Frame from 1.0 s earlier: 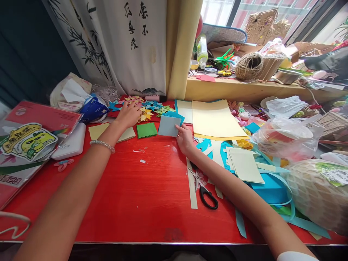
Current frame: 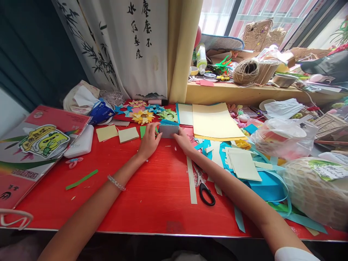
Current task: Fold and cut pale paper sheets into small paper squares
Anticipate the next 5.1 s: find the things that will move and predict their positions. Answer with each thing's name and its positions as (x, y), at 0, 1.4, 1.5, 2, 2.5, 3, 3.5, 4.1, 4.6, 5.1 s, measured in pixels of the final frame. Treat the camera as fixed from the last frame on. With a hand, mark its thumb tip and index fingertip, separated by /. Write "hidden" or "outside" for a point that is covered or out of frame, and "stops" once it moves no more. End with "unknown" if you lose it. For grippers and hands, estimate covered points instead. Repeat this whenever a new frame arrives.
left hand: (161, 133)/(162, 124) (161, 135)/(163, 131) (161, 135)/(163, 132) (160, 135)/(163, 132) (158, 135)/(163, 132) (156, 133)/(162, 129) (157, 134)/(160, 126) (157, 134)/(160, 131) (158, 133)/(160, 126) (158, 133)/(160, 126)

